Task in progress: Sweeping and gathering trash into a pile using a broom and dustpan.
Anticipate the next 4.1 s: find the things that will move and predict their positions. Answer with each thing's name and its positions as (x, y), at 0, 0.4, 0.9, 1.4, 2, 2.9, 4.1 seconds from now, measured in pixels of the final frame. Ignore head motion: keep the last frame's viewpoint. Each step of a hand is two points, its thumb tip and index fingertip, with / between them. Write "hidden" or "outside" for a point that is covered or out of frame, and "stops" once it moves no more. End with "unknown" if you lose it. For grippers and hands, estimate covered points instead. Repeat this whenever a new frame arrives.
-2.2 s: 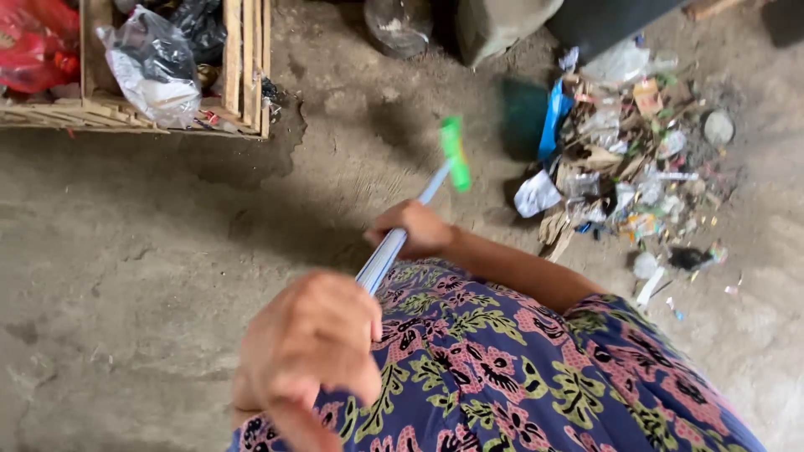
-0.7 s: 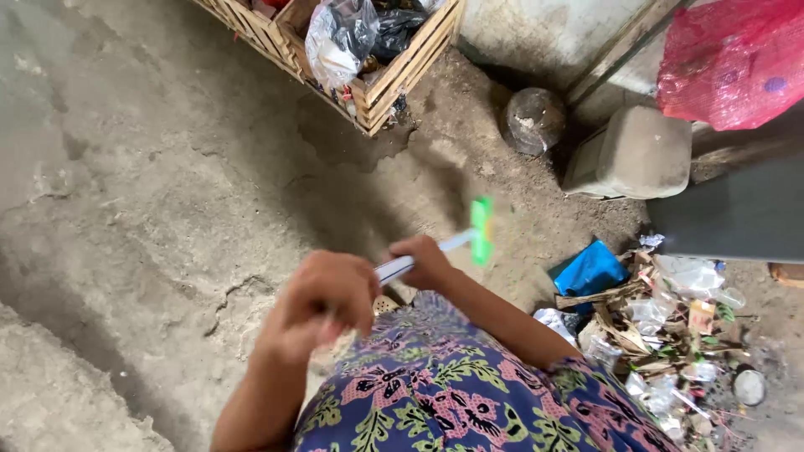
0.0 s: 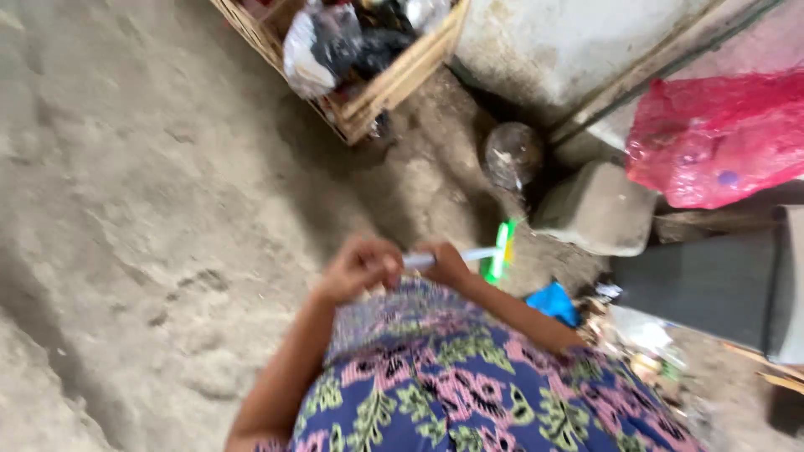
broom with green head and pale blue handle: (470, 255) (433, 149) (523, 228) (514, 208) (643, 354) (599, 394) (546, 357)
left hand: (394, 264)/(394, 277) (455, 212)/(429, 216) (449, 158)/(428, 181) (453, 204)/(435, 197) (604, 385)/(572, 371) outside outside
right hand: (416, 271)/(415, 261) (391, 188)/(398, 184) (457, 222)/(459, 215) (433, 212)/(434, 205) (532, 338)/(536, 281) (490, 375)/(503, 371) (457, 335)/(465, 342)

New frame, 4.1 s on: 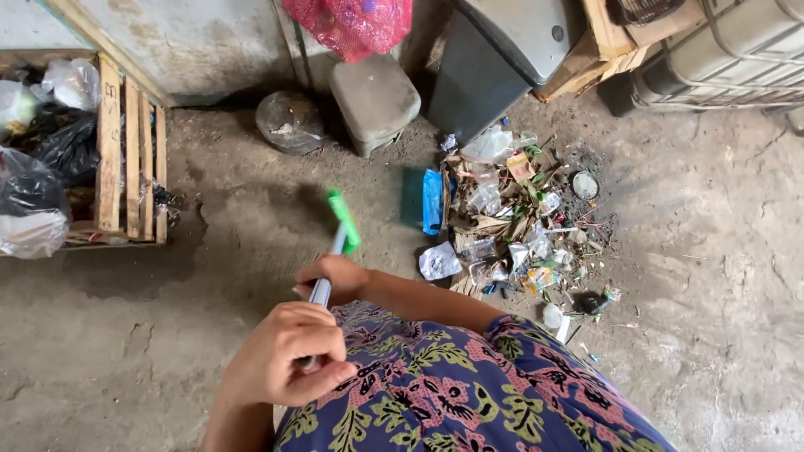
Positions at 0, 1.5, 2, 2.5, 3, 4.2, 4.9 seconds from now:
broom with green head and pale blue handle: (338, 244) (335, 340) (454, 314) (555, 303) (611, 368) outside outside
left hand: (351, 368)/(320, 369) outside outside outside (572, 350)/(552, 374) outside outside
right hand: (299, 293)/(314, 290) (293, 378)/(304, 368) (397, 350)/(416, 338) (483, 345)/(484, 329) (519, 332)/(532, 341) (664, 415)/(667, 438) (718, 389)/(722, 395)

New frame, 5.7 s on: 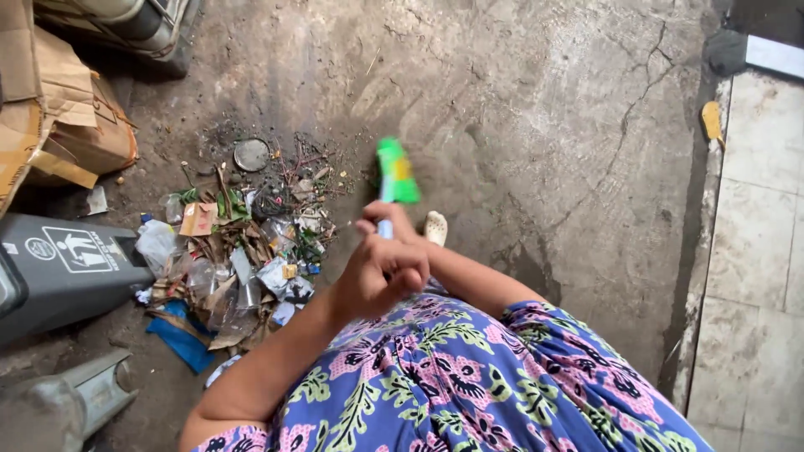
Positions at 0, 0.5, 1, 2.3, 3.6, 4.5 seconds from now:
broom with green head and pale blue handle: (386, 195) (494, 77) (339, 45) outside outside outside
left hand: (408, 269)/(409, 285) (500, 98)/(482, 141) (494, 51)/(458, 73) outside outside outside
right hand: (361, 215)/(374, 218) (427, 136)/(447, 139) (340, 107)/(348, 104) outside outside outside

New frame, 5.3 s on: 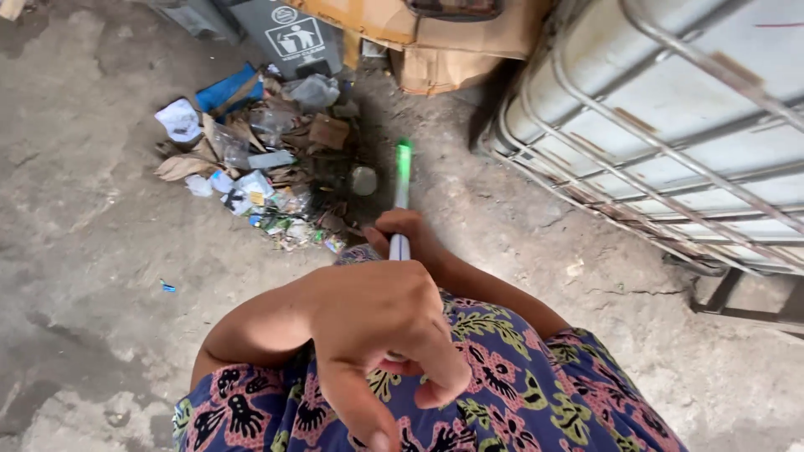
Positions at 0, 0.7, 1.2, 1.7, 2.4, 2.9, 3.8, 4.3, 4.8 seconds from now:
broom with green head and pale blue handle: (401, 202) (418, 290) outside outside outside outside outside outside outside
left hand: (385, 442)/(397, 387) (564, 405)/(516, 403) outside outside outside outside outside outside outside
right hand: (369, 229)/(391, 241) (413, 292)/(439, 289) outside outside outside outside outside outside outside

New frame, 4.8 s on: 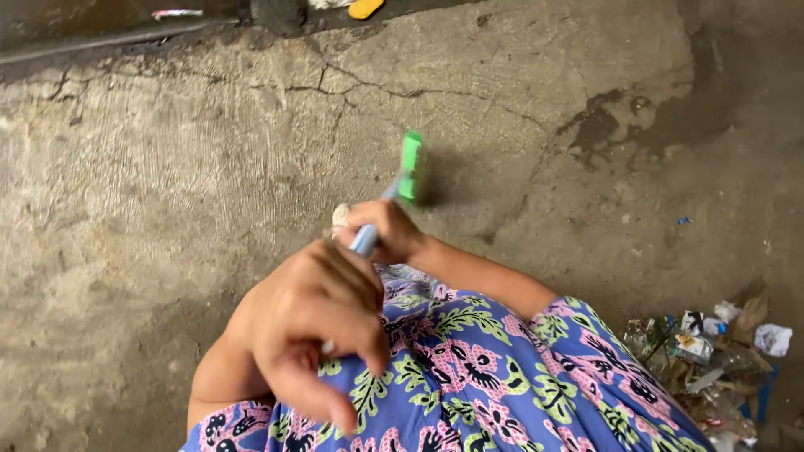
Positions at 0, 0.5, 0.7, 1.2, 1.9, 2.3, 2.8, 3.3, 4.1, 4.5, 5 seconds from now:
broom with green head and pale blue handle: (391, 193) (416, 129) (452, 144) outside outside outside outside outside outside outside outside
left hand: (346, 402)/(364, 365) (342, 92)/(326, 113) (369, 69)/(373, 101) outside outside outside outside outside outside outside outside
right hand: (341, 234)/(366, 237) (358, 145)/(370, 149) (393, 142)/(399, 143) outside outside outside (759, 34)/(758, 48) outside outside outside outside

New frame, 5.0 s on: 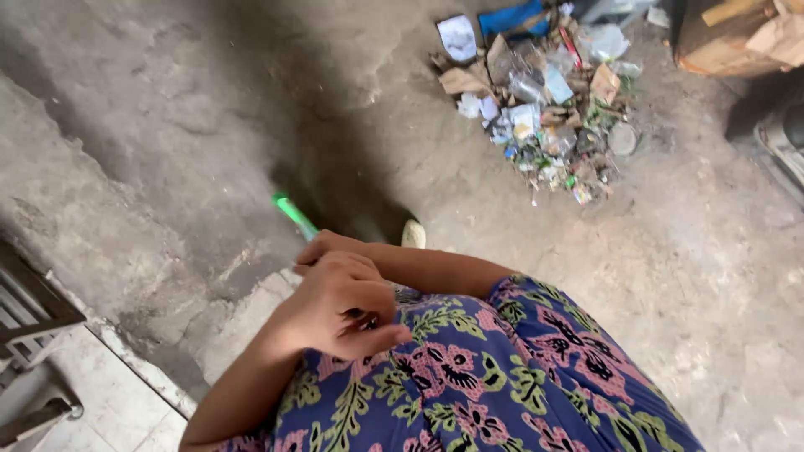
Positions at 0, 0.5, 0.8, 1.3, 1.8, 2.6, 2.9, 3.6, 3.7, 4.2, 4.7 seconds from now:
broom with green head and pale blue handle: (312, 235) (415, 92) (256, 55) (377, 13) (499, 202) (550, 200) (523, 154) (427, 194) (389, 184) (308, 124) outside
left hand: (403, 336)/(371, 325) (334, 162)/(325, 173) (229, 158)/(200, 143) outside/(268, 10) (501, 69)/(475, 126) (538, 75)/(507, 93) (511, 56)/(502, 64) (359, 132)/(362, 128) (261, 103)/(285, 106) (192, 95)/(212, 94) outside
right hand: (300, 273)/(321, 266) (349, 164)/(378, 158) (226, 148)/(258, 138) (333, 55)/(351, 65) (447, 193)/(451, 190) (491, 175)/(500, 175) (489, 140)/(488, 138) (414, 169)/(417, 181) (376, 165)/(378, 177) (313, 125)/(318, 129) outside/(242, 8)

